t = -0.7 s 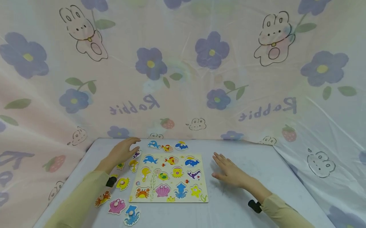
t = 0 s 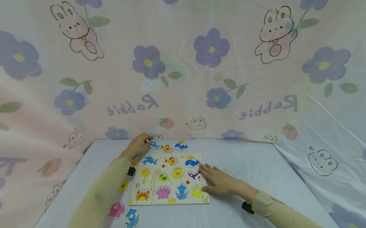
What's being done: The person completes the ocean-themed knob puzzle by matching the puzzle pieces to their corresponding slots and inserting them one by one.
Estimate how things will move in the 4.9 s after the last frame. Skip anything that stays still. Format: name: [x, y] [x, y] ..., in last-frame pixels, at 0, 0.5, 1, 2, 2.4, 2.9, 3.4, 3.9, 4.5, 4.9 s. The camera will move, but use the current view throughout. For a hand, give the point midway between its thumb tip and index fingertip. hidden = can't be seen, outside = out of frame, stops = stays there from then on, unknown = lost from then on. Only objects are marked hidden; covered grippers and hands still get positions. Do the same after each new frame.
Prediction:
light blue dolphin puzzle piece: [154, 146] [155, 146] [156, 146] [152, 153] [151, 159] stops
left hand: [153, 142] [155, 144] [155, 144] [153, 153] [152, 158] [152, 160] [151, 160] [153, 159] [165, 151] [169, 148]

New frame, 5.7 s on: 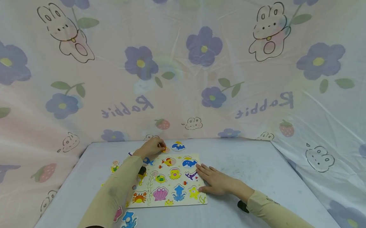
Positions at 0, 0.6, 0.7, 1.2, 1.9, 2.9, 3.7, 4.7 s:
red and yellow fish puzzle piece: [164, 149] [165, 150] [165, 150] [167, 156] [170, 162] stops
left hand: [166, 149] [166, 149] [166, 149] [169, 156] [172, 161] [171, 163] [175, 158] [181, 147]

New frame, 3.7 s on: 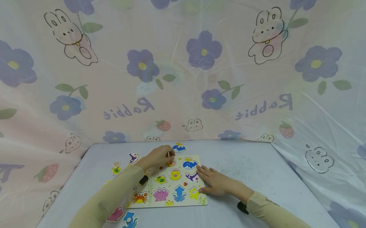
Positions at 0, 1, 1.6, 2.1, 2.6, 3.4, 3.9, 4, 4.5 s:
dark blue whale puzzle piece: [179, 148] [180, 148] [181, 148] [181, 149] [186, 155] [192, 164] stops
left hand: [175, 159] [181, 148] [181, 148] [182, 148] [186, 155] [192, 165] stops

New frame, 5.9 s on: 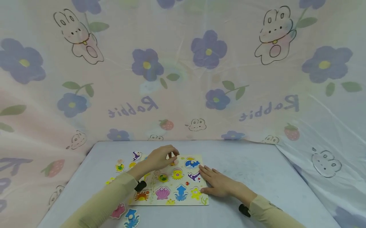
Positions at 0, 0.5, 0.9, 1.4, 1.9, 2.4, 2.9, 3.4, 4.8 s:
yellow seahorse puzzle piece: [134, 168] [134, 168] [134, 168] [134, 168] [133, 169] [134, 169] [133, 168] [139, 171] [145, 175]
left hand: [179, 158] [155, 157] [138, 162] [133, 168] [134, 170] [133, 170] [133, 169] [140, 170] [146, 178]

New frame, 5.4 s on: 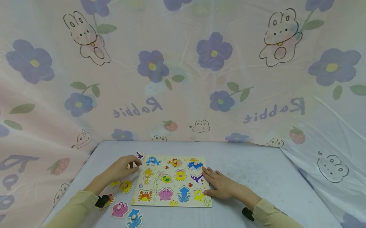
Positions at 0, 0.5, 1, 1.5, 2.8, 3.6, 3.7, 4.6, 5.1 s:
green turtle puzzle piece: hidden [123, 168] [123, 167] [123, 167] [125, 167] [147, 168] [150, 168] [166, 179] [166, 179]
left hand: [140, 168] [125, 169] [122, 168] [124, 167] [126, 166] [146, 168] [150, 170] [165, 178] [166, 179]

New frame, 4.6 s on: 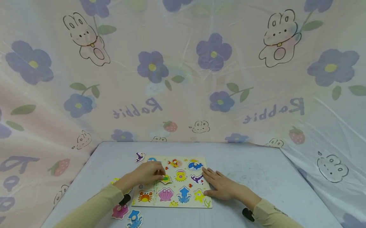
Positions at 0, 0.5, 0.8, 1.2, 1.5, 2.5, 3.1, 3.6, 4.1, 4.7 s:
left hand: [165, 179] [167, 180] [167, 180] [167, 180] [164, 172] [145, 153] [142, 156] [134, 174] [130, 187] [128, 190]

